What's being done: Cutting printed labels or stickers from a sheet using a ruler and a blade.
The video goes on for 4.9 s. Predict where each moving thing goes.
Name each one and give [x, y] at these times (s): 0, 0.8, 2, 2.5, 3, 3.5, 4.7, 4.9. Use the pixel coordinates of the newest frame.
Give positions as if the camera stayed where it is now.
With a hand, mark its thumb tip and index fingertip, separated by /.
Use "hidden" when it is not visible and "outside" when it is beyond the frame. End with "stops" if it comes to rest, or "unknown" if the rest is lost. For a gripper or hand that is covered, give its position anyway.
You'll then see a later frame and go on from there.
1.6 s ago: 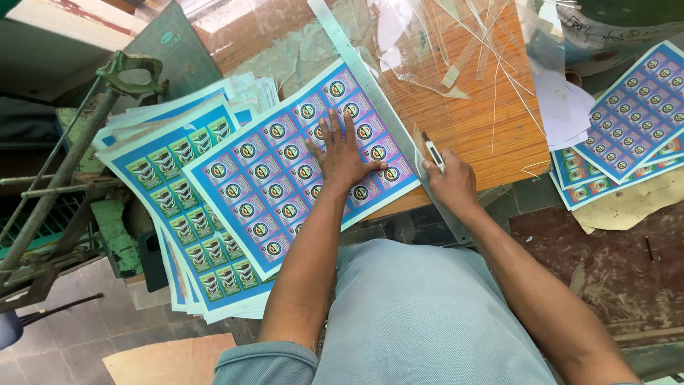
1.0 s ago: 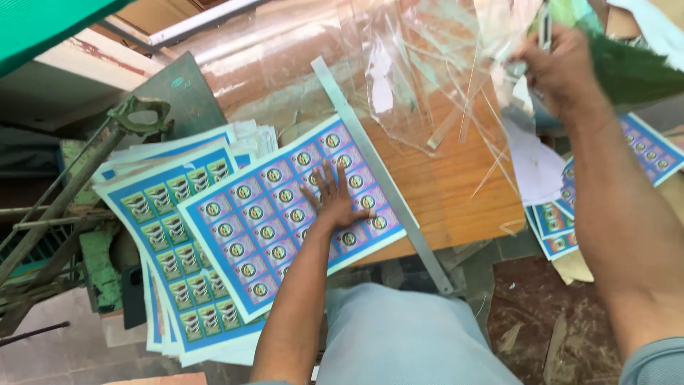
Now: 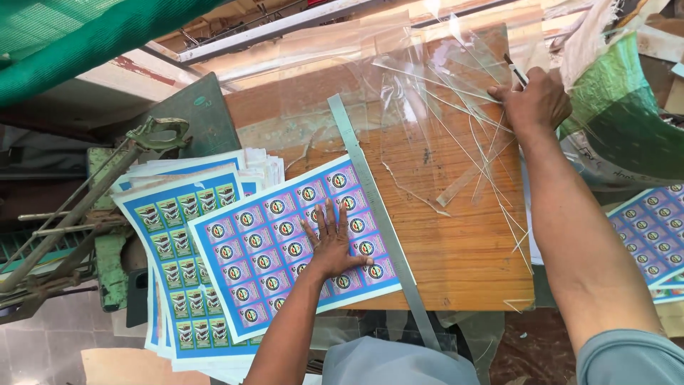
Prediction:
purple and blue sticker sheet: [294, 246] [287, 249] [243, 231] [297, 246] [301, 254] [279, 283] [293, 268] [293, 268]
steel ruler: [383, 219] [369, 220] [349, 246] [351, 221] [339, 219] [334, 244] [340, 234] [341, 234]
white utility knife: [518, 75] [422, 336] [434, 362] [386, 332] [373, 334] [375, 347] [386, 343] [387, 343]
left hand: [372, 266]/[341, 206] [260, 270]/[213, 269] [254, 318]/[253, 311] [304, 368]/[308, 365] [269, 323]/[258, 328] [293, 303]/[272, 279] [346, 253]/[311, 188] [346, 254]/[311, 187]
right hand: [490, 92]/[525, 86] [404, 341]/[435, 328] [404, 360]/[419, 331] [374, 340]/[393, 308] [370, 340]/[384, 305] [373, 352]/[381, 319] [387, 352]/[389, 328] [387, 352]/[389, 328]

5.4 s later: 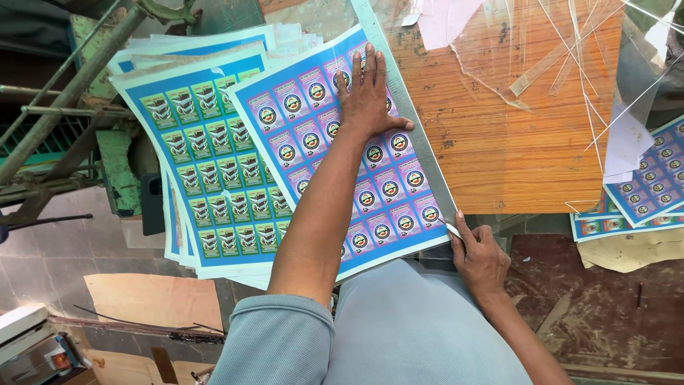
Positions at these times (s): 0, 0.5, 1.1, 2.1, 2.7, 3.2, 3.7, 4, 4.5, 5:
steel ruler: [405, 107] [406, 115] [408, 115] [394, 95] [390, 89] [391, 91] [392, 97] [396, 97] [403, 106] [414, 118]
white utility knife: [451, 228] [450, 230] [453, 231] [381, 24] [372, 19] [375, 23] [376, 28] [385, 37] [408, 98] [442, 170]
right hand: [451, 236]/[457, 212] [450, 237]/[455, 212] [454, 238]/[458, 211] [384, 37]/[387, 14] [378, 45]/[376, 13] [379, 47]/[378, 14] [376, 47]/[377, 14] [386, 57]/[386, 27] [412, 121]/[408, 88] [450, 194]/[443, 164]

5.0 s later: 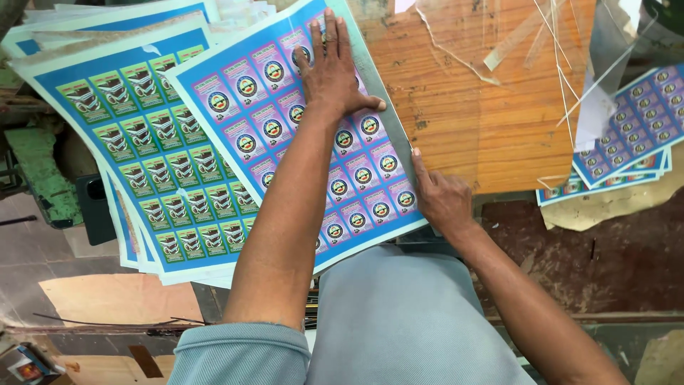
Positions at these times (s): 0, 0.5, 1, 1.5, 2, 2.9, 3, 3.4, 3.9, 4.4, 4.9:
purple and blue sticker sheet: [303, 144] [307, 140] [309, 142] [184, 179] [217, 173] [255, 152] [256, 148] [262, 154] [262, 153] [264, 148] [269, 155]
steel ruler: [383, 104] [387, 108] [374, 85] [399, 33] [411, 46] [411, 46] [411, 46] [411, 46] [386, 47] [395, 47] [354, 72]
white utility knife: [415, 157] [442, 211] [435, 174] [503, 114] [396, 42] outside outside outside [473, 141] [480, 144] [409, 188]
clear plastic film offcut: hidden hidden hidden hidden [371, 66] outside outside outside hidden hidden hidden
left hand: [381, 113]/[337, 17] [380, 106]/[338, 10] [283, 158]/[213, 156] [121, 212]/[106, 211] [183, 231]/[171, 223] [258, 226]/[255, 219] [267, 227]/[273, 228] [325, 177]/[310, 168] [370, 141]/[344, 52] [372, 134]/[339, 50] [352, 92]/[320, 43]
right hand: [423, 182]/[415, 151] [447, 229]/[443, 203] [422, 185]/[439, 170] [477, 131]/[507, 127] [381, 70]/[402, 50] outside [555, 2]/outside outside/[584, 2] [456, 146]/[480, 132] [452, 159]/[478, 161] [413, 194]/[410, 166]

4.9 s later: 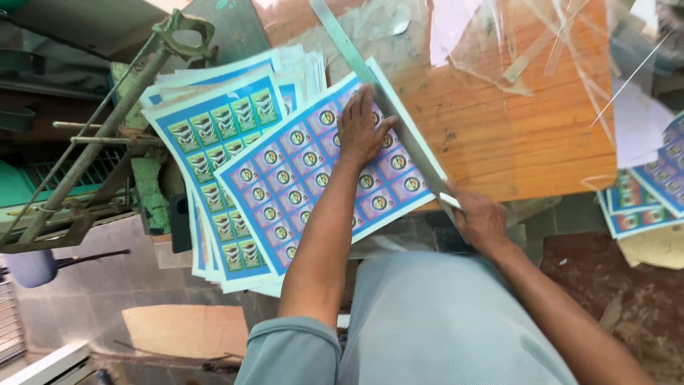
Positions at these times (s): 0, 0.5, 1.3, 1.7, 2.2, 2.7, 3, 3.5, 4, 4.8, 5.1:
steel ruler: [390, 104] [388, 110] [389, 110] [390, 111] [391, 112] [392, 110] [391, 111] [389, 111] [387, 109] [381, 114] [377, 109]
white utility knife: [449, 200] [450, 199] [451, 211] [450, 214] [453, 213] [452, 214] [452, 215] [449, 212] [460, 197] [365, 68] [363, 64]
left hand: [390, 123]/[362, 88] [408, 138]/[369, 85] [409, 140]/[371, 85] [409, 140]/[370, 84] [411, 145]/[368, 84] [411, 145]/[369, 84] [411, 145]/[369, 85] [409, 143]/[372, 88] [417, 151]/[369, 87] [406, 158]/[367, 89] [406, 158]/[369, 89]
right hand: [453, 206]/[447, 179] [448, 210]/[449, 184] [450, 216]/[450, 190] [447, 219]/[448, 189] [448, 218]/[449, 189] [449, 221]/[448, 191] [449, 220]/[448, 191] [446, 216]/[444, 187] [457, 203]/[454, 175] [374, 83]/[367, 62] [370, 81]/[363, 59]

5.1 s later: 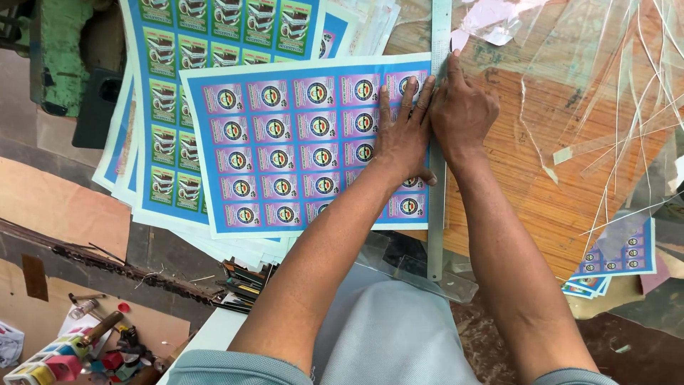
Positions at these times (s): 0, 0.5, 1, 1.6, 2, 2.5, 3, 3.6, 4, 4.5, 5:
steel ruler: [438, 128] [439, 131] [442, 131] [442, 141] [444, 149] [441, 146] [438, 144] [439, 132] [442, 112] [428, 131] [429, 134]
white utility knife: [452, 58] [451, 73] [451, 115] [450, 203] [446, 268] [472, 214] [462, 173] [668, 304] outside outside outside
clear plastic film offcut: hidden hidden hidden hidden hidden [463, 162] [454, 149] [653, 254] outside [649, 76] [677, 95]
left hand: [428, 187]/[437, 91] [429, 186]/[438, 91] [426, 176]/[439, 88] [431, 187]/[438, 87] [431, 187]/[441, 88] [431, 184]/[437, 84] [427, 184]/[437, 85] [432, 184]/[439, 83] [424, 178]/[434, 79] [419, 193]/[424, 98] [423, 194]/[422, 100]
right hand: [446, 82]/[455, 53] [445, 90]/[457, 63] [446, 143]/[456, 110] [445, 222]/[453, 197] [444, 282]/[449, 260] [468, 224]/[481, 211] [444, 177]/[450, 186] [642, 297]/[646, 301] outside [661, 122]/[675, 134] outside

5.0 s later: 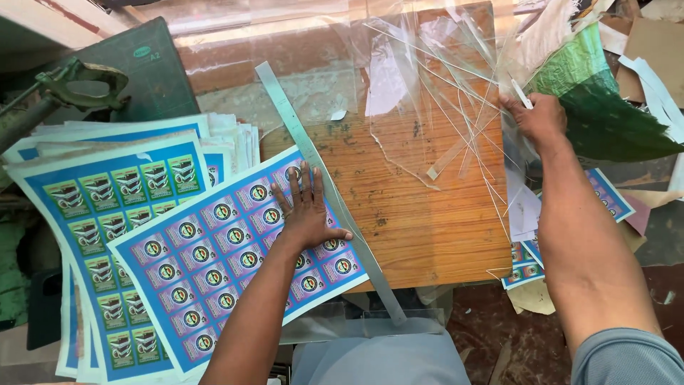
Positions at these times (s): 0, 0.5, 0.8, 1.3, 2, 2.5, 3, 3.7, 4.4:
purple and blue sticker sheet: [246, 260] [248, 260] [248, 263] [246, 258] [243, 255] [242, 257] [236, 284] [170, 228] [259, 269]
steel ruler: [331, 192] [333, 190] [331, 190] [331, 188] [328, 184] [313, 180] [347, 208] [407, 209] [418, 236]
white utility knife: [520, 93] [504, 84] [519, 91] [578, 73] [575, 66] [381, 263] [406, 281] [429, 276] [402, 269]
clear plastic film offcut: [481, 91] [464, 87] [473, 89] hidden hidden hidden hidden hidden hidden
left hand: [352, 240]/[313, 171] [354, 242]/[317, 171] [354, 244]/[318, 172] [352, 241]/[318, 169] [349, 236]/[312, 168] [318, 208]/[284, 165] [200, 238]/[176, 227] [74, 256]/[75, 252] [146, 308]/[139, 299]
right hand: [494, 106]/[517, 118] [480, 98]/[500, 106] [486, 101]/[519, 96] [550, 76]/[558, 81] [556, 80]/[555, 105] [367, 279]/[387, 262] [396, 289]/[410, 285] [426, 279]/[431, 275] [391, 273]/[386, 258]

